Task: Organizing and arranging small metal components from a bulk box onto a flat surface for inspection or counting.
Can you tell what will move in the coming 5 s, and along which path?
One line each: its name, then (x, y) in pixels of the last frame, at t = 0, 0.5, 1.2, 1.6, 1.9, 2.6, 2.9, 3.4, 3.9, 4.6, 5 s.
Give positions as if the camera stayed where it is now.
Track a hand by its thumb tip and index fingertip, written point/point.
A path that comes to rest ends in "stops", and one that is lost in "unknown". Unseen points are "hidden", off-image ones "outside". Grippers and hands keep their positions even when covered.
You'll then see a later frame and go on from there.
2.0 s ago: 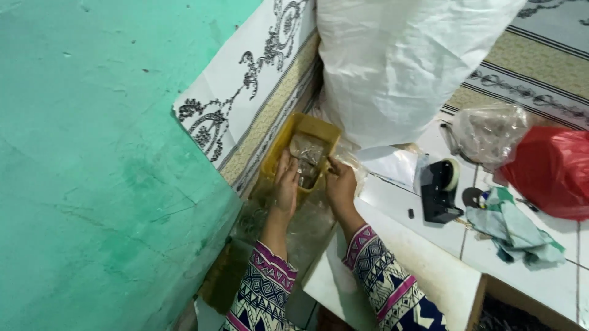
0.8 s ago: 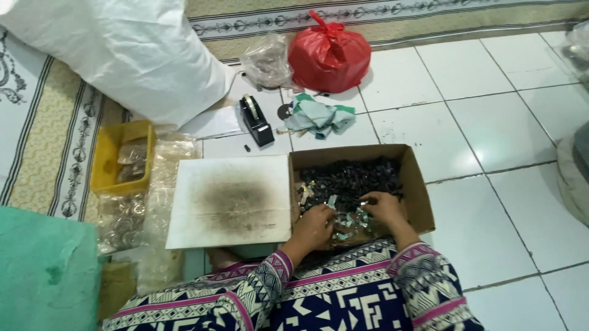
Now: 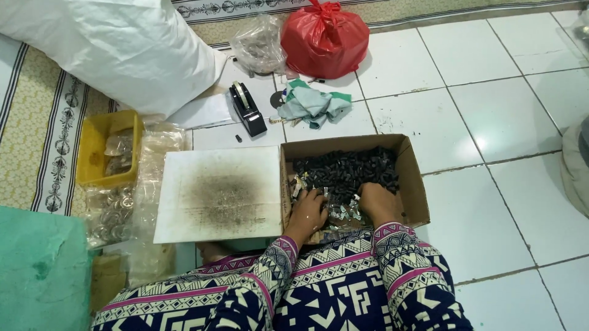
bunch of small silver metal plates: hidden hidden hidden (325, 202) (318, 203) (324, 199) (329, 196) (263, 198) (232, 202) stops
left hand: (324, 209)/(324, 199) (334, 201)/(319, 195) (326, 194)/(320, 196) (325, 202)/(319, 194) (319, 197)/(317, 195) (332, 201)/(325, 196) (322, 198)/(321, 191) (255, 206)/(252, 197) (203, 203)/(200, 188) (327, 211)/(328, 206) (325, 210)/(323, 201)
right hand: (365, 201)/(360, 195) (364, 205)/(361, 194) (358, 206)/(352, 199) (349, 211)/(348, 202) (349, 202)/(350, 195) (349, 195)/(349, 190) (333, 198)/(335, 191) (264, 204)/(267, 195) (260, 193)/(254, 181) (342, 209)/(346, 198) (344, 205)/(343, 195)

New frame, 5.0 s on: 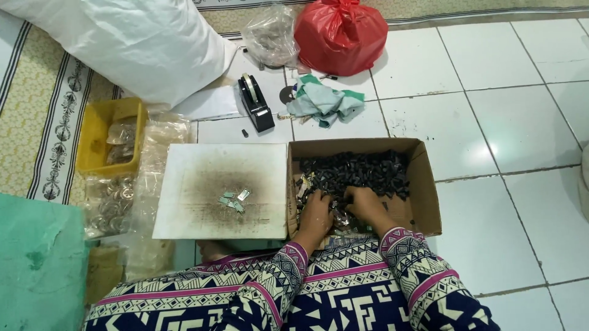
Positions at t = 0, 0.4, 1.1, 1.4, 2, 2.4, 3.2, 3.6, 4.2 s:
left hand: (330, 213)/(328, 203) (333, 213)/(329, 205) (330, 206)/(329, 204) (327, 210)/(325, 208) (329, 217)/(331, 206) (330, 213)/(328, 208) (329, 215)/(327, 209) (332, 200)/(330, 197) (337, 207)/(334, 202)
right hand: (349, 209)/(348, 197) (341, 211)/(341, 196) (354, 186)/(358, 176) (349, 208)/(346, 201) (352, 207)/(351, 203) (351, 214)/(350, 203) (347, 222)/(347, 212) (348, 210)/(347, 203) (340, 200)/(342, 191)

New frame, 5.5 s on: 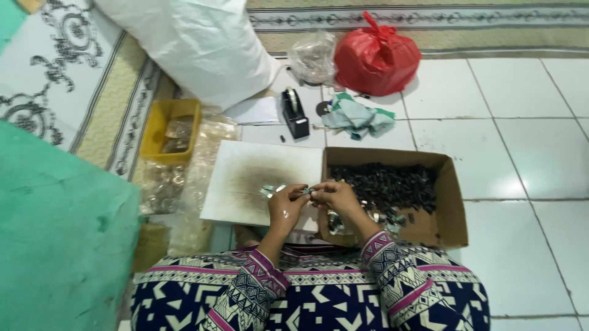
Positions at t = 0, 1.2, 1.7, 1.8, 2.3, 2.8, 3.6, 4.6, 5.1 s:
bunch of small silver metal plates: (307, 191) (275, 190) hidden hidden hidden hidden hidden hidden hidden
left hand: (309, 199)/(304, 188) (376, 220)/(382, 213) (372, 215)/(377, 209) (372, 215)/(377, 209) (366, 219)/(369, 214) (373, 218)/(374, 210) (375, 223)/(378, 216) (374, 222)/(374, 217) (373, 223)/(373, 220)
right hand: (312, 195)/(315, 189) (395, 219)/(389, 213) (420, 216)/(421, 216) (427, 211)/(427, 212) (412, 208)/(412, 215) (400, 216)/(395, 213) (400, 214)/(386, 209) (395, 223)/(385, 208) (391, 223)/(387, 218)

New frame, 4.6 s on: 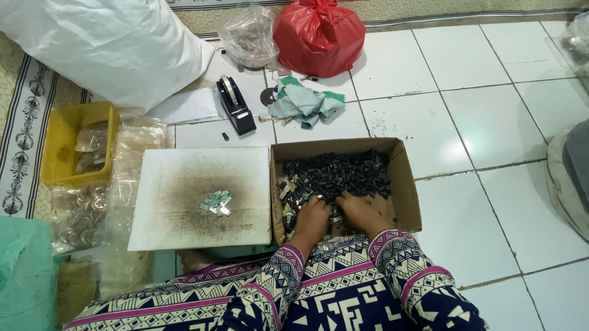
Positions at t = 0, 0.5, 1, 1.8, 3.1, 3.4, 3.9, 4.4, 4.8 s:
bunch of small silver metal plates: (321, 199) (322, 201) (331, 205) (314, 195) (218, 194) hidden hidden hidden hidden
left hand: (329, 217)/(328, 211) (327, 218)/(326, 215) (327, 205)/(324, 202) (307, 200)/(307, 191) (304, 207)/(305, 204) (303, 204)/(301, 201) (299, 197)/(297, 178) (298, 210)/(297, 203) (300, 212)/(299, 204)
right hand: (349, 214)/(339, 200) (345, 215)/(341, 210) (339, 207)/(341, 203) (313, 198)/(315, 195) (321, 201)/(317, 195) (317, 200)/(322, 197) (317, 194)/(315, 196) (313, 208)/(311, 202) (312, 213)/(307, 205)

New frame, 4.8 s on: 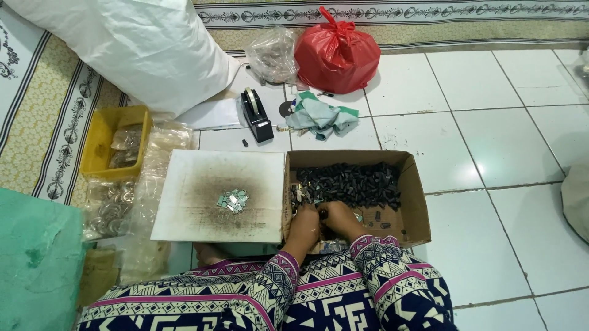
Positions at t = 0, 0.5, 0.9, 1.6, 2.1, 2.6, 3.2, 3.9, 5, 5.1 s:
bunch of small silver metal plates: hidden (319, 208) (320, 203) (230, 199) (232, 196) hidden hidden hidden hidden hidden
left hand: (311, 220)/(310, 212) (316, 213)/(315, 213) (315, 201)/(315, 200) (229, 201)/(216, 186) (301, 209)/(307, 201) (303, 222)/(305, 219) (304, 227)/(304, 221) (304, 227)/(302, 226) (308, 218)/(308, 213) (308, 218)/(309, 216)
right hand: (323, 221)/(319, 213) (324, 215)/(322, 210) (322, 208)/(323, 204) (238, 206)/(240, 204) (319, 205)/(317, 199) (309, 222)/(310, 218) (309, 219)/(308, 214) (312, 224)/(316, 222) (319, 223)/(319, 218) (321, 219)/(319, 216)

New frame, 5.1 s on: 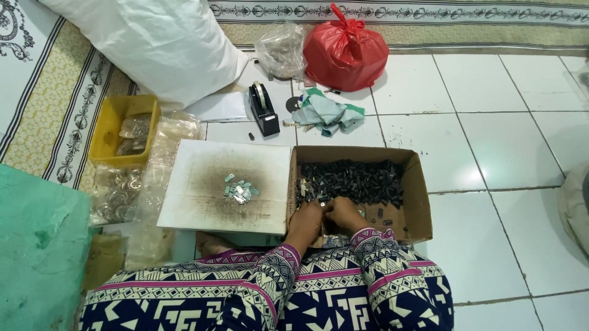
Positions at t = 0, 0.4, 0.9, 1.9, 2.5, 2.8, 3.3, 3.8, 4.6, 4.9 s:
bunch of small silver metal plates: (323, 205) (316, 197) (242, 188) (241, 190) hidden hidden hidden hidden hidden hidden
bunch of small silver metal plates: hidden hidden hidden hidden hidden (319, 209) (317, 202) (271, 194) (238, 190) hidden
left hand: (315, 213)/(315, 211) (315, 203)/(315, 196) (240, 193)/(230, 181) (307, 226)/(308, 226) (307, 224)/(307, 225) (309, 224)/(310, 222) (316, 208)/(314, 196) (276, 192)/(265, 176) (317, 201)/(319, 187) (330, 214)/(332, 208)
right hand: (327, 216)/(325, 212) (321, 203)/(320, 200) (251, 197)/(249, 190) (314, 223)/(316, 219) (314, 227)/(318, 225) (322, 225)/(322, 225) (321, 206)/(321, 201) (281, 199)/(283, 192) (356, 202)/(353, 195) (347, 214)/(342, 207)

